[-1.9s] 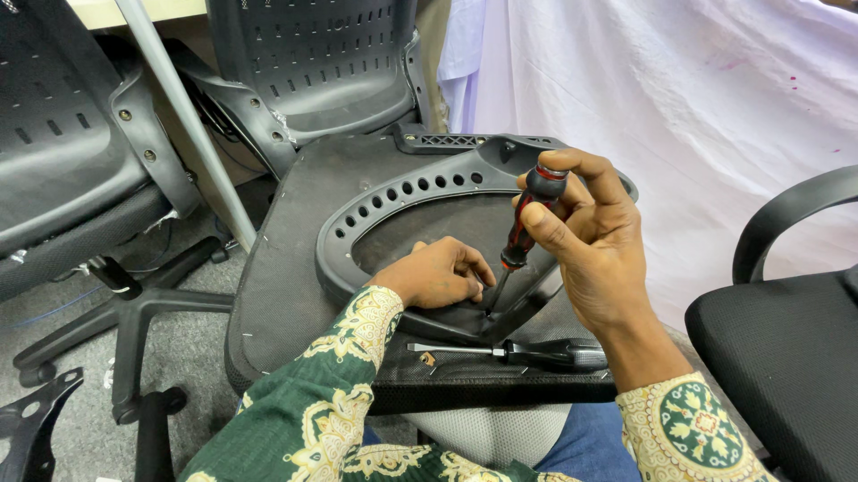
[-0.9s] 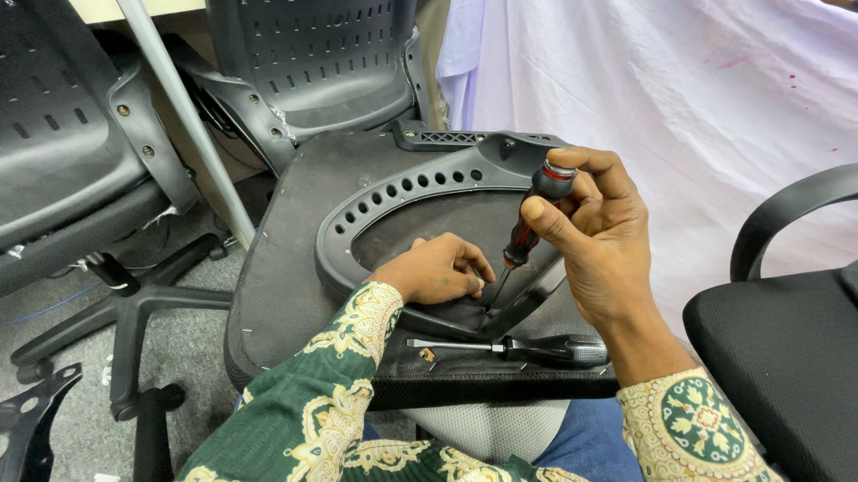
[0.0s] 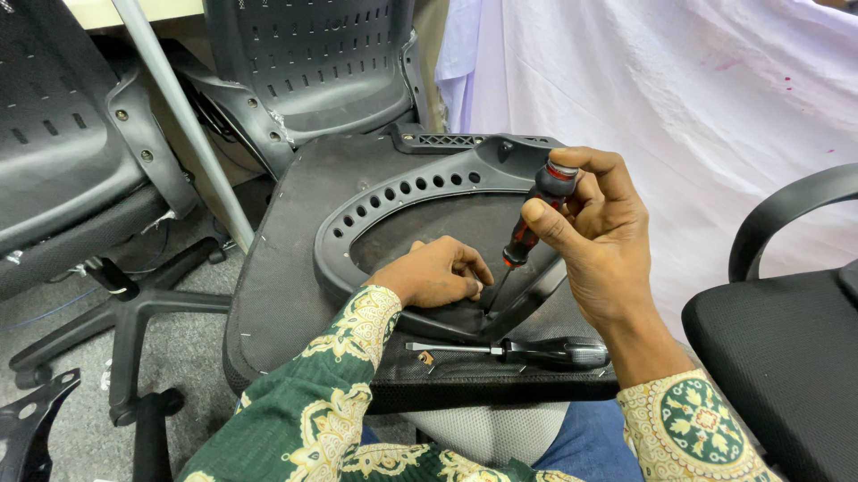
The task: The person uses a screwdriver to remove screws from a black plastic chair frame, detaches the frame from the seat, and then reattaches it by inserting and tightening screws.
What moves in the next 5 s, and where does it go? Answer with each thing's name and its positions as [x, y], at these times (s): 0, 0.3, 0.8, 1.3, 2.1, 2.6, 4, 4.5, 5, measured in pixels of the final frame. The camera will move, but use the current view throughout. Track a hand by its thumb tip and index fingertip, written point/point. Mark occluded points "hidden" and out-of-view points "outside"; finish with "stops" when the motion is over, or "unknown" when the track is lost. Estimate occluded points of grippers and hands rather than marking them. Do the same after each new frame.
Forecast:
left hand: [471, 291]/[485, 285] [471, 291]/[483, 288] [470, 288]/[484, 286] [472, 290]/[483, 287] [472, 291]/[482, 287] [474, 288]/[484, 286] [475, 289]/[485, 285] [485, 324]/[485, 299] [479, 350]/[477, 298]
right hand: [528, 210]/[552, 162] [538, 203]/[549, 156] [533, 208]/[559, 157] [549, 206]/[558, 156] [559, 201]/[564, 157] [542, 209]/[567, 159] [528, 204]/[547, 154] [524, 201]/[551, 147] [543, 193]/[551, 144]

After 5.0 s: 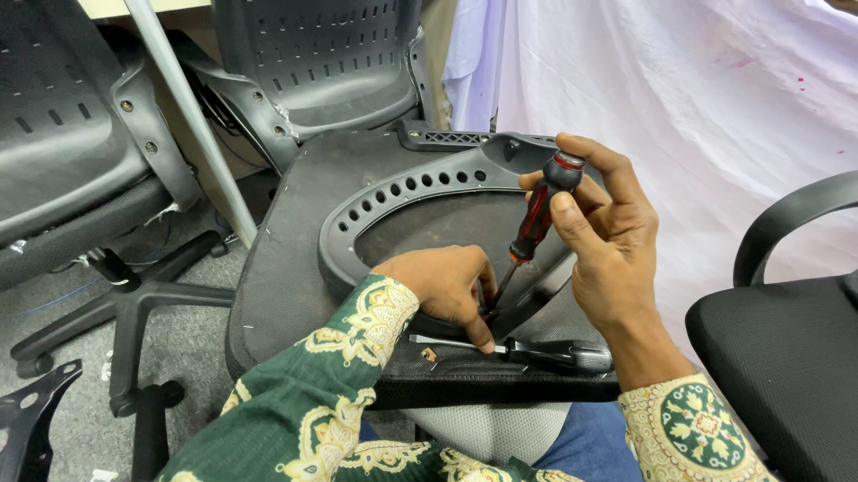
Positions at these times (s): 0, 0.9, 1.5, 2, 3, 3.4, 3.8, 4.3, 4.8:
red and black screwdriver: [536, 220] [539, 218] [541, 218] [545, 211] [556, 209] [560, 210] [555, 211] [551, 214] [543, 209]
left hand: [482, 353]/[480, 299] [494, 346]/[464, 329] [494, 346]/[457, 331] [492, 347]/[477, 304] [483, 319]/[490, 311] [489, 316]/[483, 314] [488, 301]/[482, 298] [489, 296]/[484, 288] [488, 288]/[484, 281]
right hand: [553, 194]/[563, 143] [523, 202]/[558, 141] [527, 202]/[568, 141] [523, 220]/[542, 175] [531, 214]/[546, 191] [532, 213]/[548, 195] [528, 215]/[543, 197] [526, 211]/[540, 200] [520, 208]/[530, 195]

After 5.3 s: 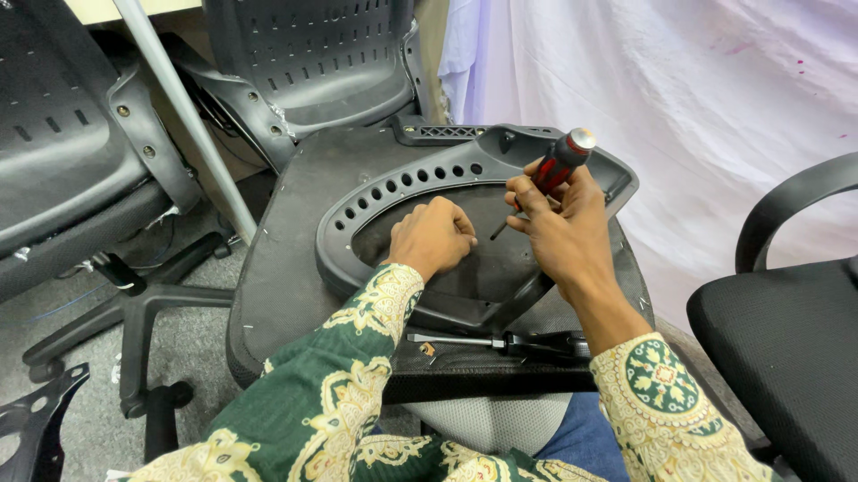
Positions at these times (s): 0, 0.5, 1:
left hand: [472, 243]/[467, 240] [475, 240]/[473, 233] [450, 246]/[457, 241]
right hand: [520, 179]/[529, 169] [512, 172]/[520, 161] [513, 164]/[513, 162]

